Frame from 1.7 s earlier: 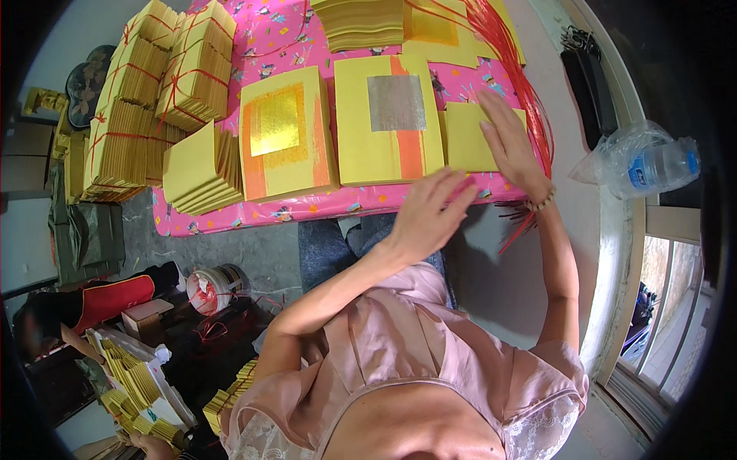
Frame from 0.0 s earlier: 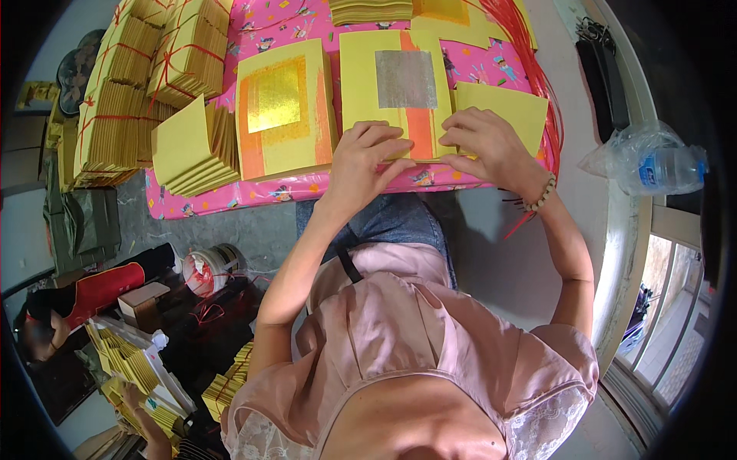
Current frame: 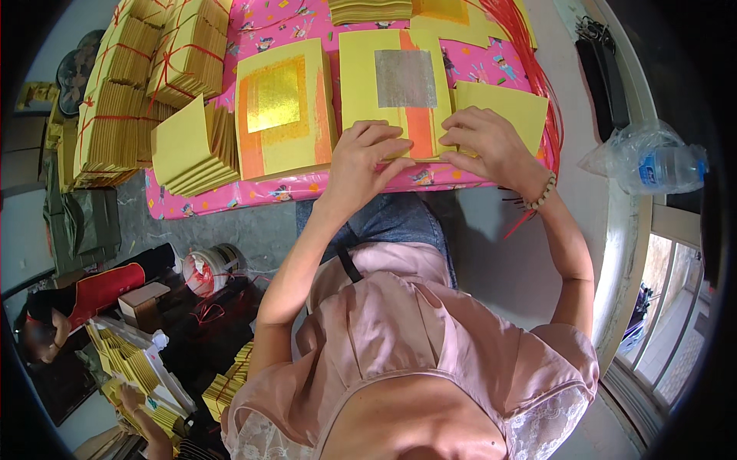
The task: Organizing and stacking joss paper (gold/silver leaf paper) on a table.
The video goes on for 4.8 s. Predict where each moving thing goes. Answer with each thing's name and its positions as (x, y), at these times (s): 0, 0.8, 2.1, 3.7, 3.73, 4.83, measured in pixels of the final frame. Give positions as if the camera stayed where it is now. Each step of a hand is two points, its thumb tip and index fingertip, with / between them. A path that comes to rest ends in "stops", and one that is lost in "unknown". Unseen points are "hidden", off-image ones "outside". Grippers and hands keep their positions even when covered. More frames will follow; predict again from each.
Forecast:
yellow joss paper sheets with silver foil: (394, 94) (396, 92) (397, 50) (393, 49) stops
left hand: (407, 164)/(406, 143) (409, 150)/(404, 140) (423, 110)/(408, 57) (424, 106)/(415, 65) (424, 106)/(415, 66) (395, 81)/(385, 51)
right hand: (450, 159)/(453, 143) (450, 147)/(451, 138) (408, 27)/(408, 27) (415, 51)/(426, 42) (418, 61)/(430, 51) (421, 78)/(431, 65)

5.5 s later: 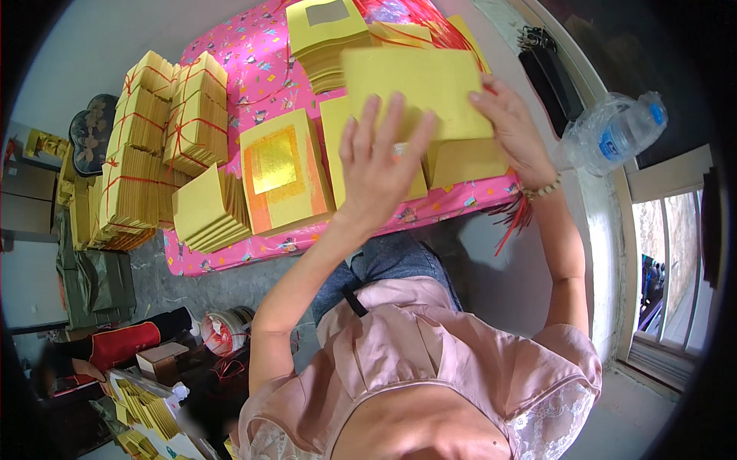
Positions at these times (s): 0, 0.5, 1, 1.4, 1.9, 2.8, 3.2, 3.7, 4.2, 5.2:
yellow joss paper sheets with silver foil: (415, 90) (496, 153) (458, 150) (458, 152) (457, 154) (447, 148) (432, 142) stops
left hand: (408, 152)/(429, 121) (471, 217)/(469, 181) (462, 214)/(465, 176) (460, 224)/(465, 187) (464, 218)/(465, 175) (466, 217)/(469, 171) (417, 222)/(418, 197) (387, 208)/(381, 188) stops
right hand: (472, 94)/(462, 77) (526, 150)/(520, 132) (488, 148)/(487, 135) (489, 151)/(489, 137) (489, 150)/(494, 126) (470, 148)/(469, 118) (432, 188)/(423, 166) (387, 92)/(383, 76) (372, 91)/(375, 90) (428, 200)/(424, 177)

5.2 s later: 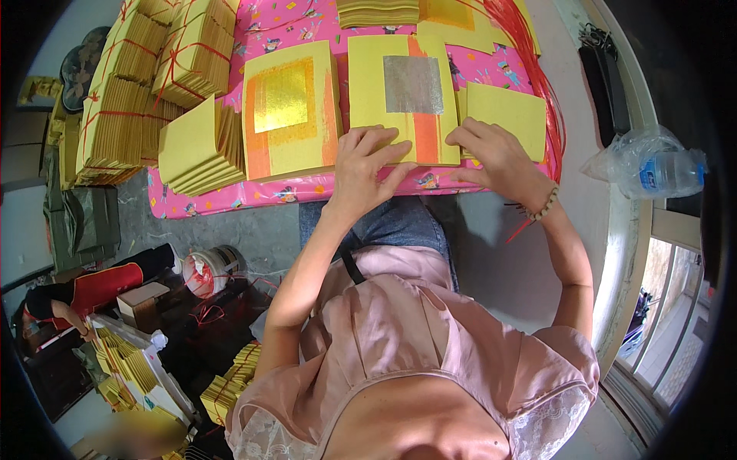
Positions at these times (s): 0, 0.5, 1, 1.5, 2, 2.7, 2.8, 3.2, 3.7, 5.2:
yellow joss paper sheets with silver foil: (403, 99) (401, 98) (402, 97) (401, 98) (401, 94) (402, 56) (401, 55) (401, 57) stops
left hand: (407, 167)/(407, 146) (406, 166)/(407, 145) (406, 161)/(406, 145) (407, 161)/(406, 147) (408, 155)/(405, 141) (425, 121)/(420, 73) (426, 116)/(417, 66) (428, 113)/(412, 64) (429, 113)/(412, 65) (417, 115)/(400, 71)
right hand: (457, 171)/(458, 144) (456, 158)/(458, 151) (455, 148)/(459, 149) (456, 150)/(458, 149) (439, 153)/(441, 136) (426, 36)/(428, 36) (424, 33)/(427, 33) (405, 30)/(402, 30) (398, 36)/(397, 37) (431, 91)/(440, 84)

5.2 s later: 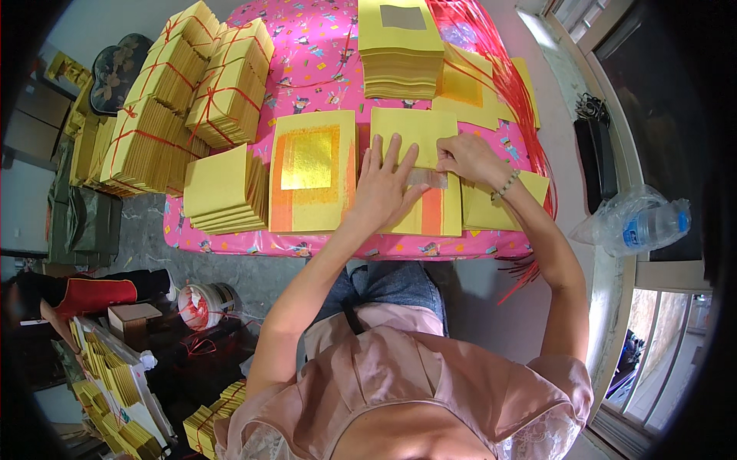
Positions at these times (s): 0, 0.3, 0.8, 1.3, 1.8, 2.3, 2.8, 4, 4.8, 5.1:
yellow joss paper sheets with silver foil: (415, 136) (414, 134) (421, 118) (418, 113) (494, 179) (504, 195) stops
left hand: (426, 187)/(415, 145) (426, 185)/(411, 143) (401, 140)/(362, 107) (392, 135)/(370, 116) (459, 197)/(452, 165) (480, 205)/(470, 149) (471, 203)/(479, 162) (469, 202)/(472, 173) (471, 202)/(472, 180) (482, 185)/(483, 167)
right hand: (440, 165)/(448, 158) (439, 170)/(448, 158) (451, 145)/(461, 144) (462, 152)/(465, 136) (533, 192)/(538, 170) (525, 199)/(530, 189) (520, 204)/(530, 190) (514, 225)/(531, 196) (509, 213)/(525, 186) (496, 211)/(505, 185)

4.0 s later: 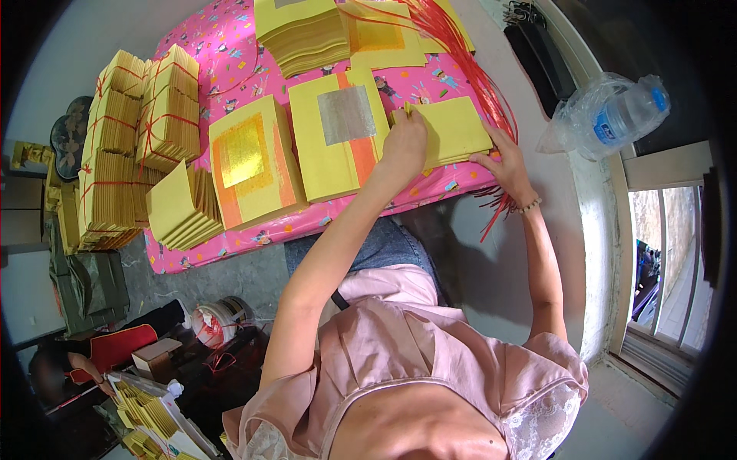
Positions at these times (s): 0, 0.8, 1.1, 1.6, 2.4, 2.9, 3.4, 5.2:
yellow joss paper sheets with silver foil: (450, 131) (443, 131) (444, 131) (435, 127) (413, 127) stops
yellow joss paper sheets with silver foil: (340, 132) (340, 132) (340, 132) (340, 132) (341, 132) (342, 132) (341, 131) (340, 95)
left hand: (418, 145)/(412, 116) (419, 145)/(414, 122) (422, 123)/(416, 105) (429, 151)/(429, 130) (360, 193)/(355, 163) (359, 191)/(355, 169) (358, 188)/(356, 172) (373, 138)/(348, 95)
right hand: (474, 155)/(483, 121) (462, 143)/(470, 111) (449, 146)/(451, 117) (453, 145)/(454, 116) (397, 184)/(390, 162) (396, 172)/(397, 167) (397, 166)/(397, 165) (350, 68)/(353, 62)

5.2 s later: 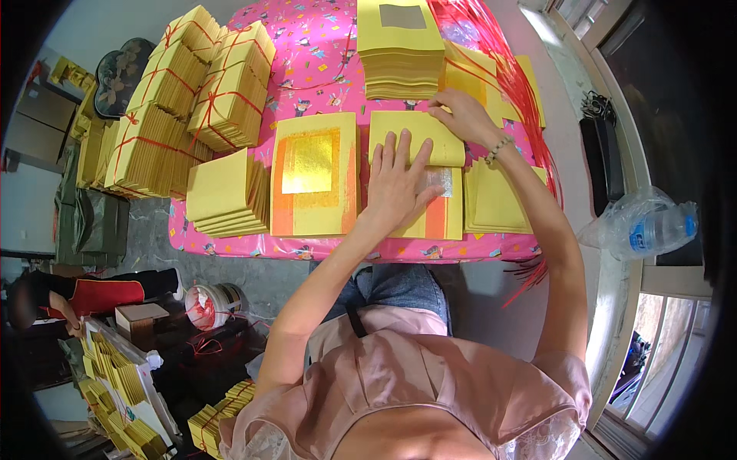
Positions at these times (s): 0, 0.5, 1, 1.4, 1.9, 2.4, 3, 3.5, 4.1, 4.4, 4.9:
yellow joss paper sheets with silver foil: (418, 135) (418, 135) (416, 136) (418, 136) (416, 133) (412, 132) (411, 124) (445, 111) (516, 179) (504, 187) (499, 191)
left hand: (439, 188)/(429, 140) (442, 187)/(429, 139) (442, 188)/(430, 141) (443, 189)/(432, 144) (441, 189)/(429, 144) (424, 182)/(412, 137) (413, 158)/(414, 132) (415, 144)/(438, 114) (491, 262)/(511, 230) (481, 254)/(495, 226) (482, 266)/(503, 235)
right hand: (434, 111)/(437, 105) (414, 116)/(414, 112) (413, 117)/(414, 112) (418, 115)/(422, 106) (439, 171)/(443, 161) (436, 174)/(447, 161) (442, 156)/(445, 150) (494, 137)/(511, 129) (549, 198)/(550, 184) (535, 202)/(534, 188) (531, 202)/(533, 186)

